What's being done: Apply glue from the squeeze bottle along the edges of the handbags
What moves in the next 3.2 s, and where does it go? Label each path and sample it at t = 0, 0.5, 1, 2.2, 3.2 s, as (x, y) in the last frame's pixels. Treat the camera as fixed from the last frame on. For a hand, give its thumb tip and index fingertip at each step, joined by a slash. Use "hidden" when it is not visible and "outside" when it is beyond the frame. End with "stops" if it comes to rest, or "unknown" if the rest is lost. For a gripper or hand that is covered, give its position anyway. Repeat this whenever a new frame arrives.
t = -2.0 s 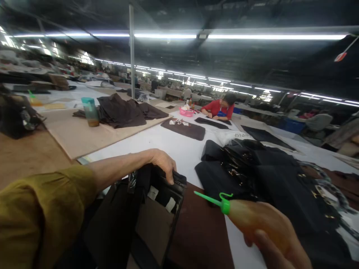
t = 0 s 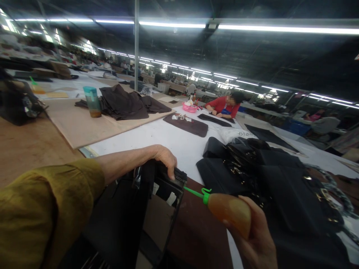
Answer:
glue squeeze bottle with green nozzle: (226, 210) (229, 206) (226, 210) (220, 213) (214, 228)
right hand: (228, 216)/(240, 199) (231, 209)/(242, 196) (229, 210)/(237, 198) (222, 216)/(230, 201) (214, 233)/(223, 213)

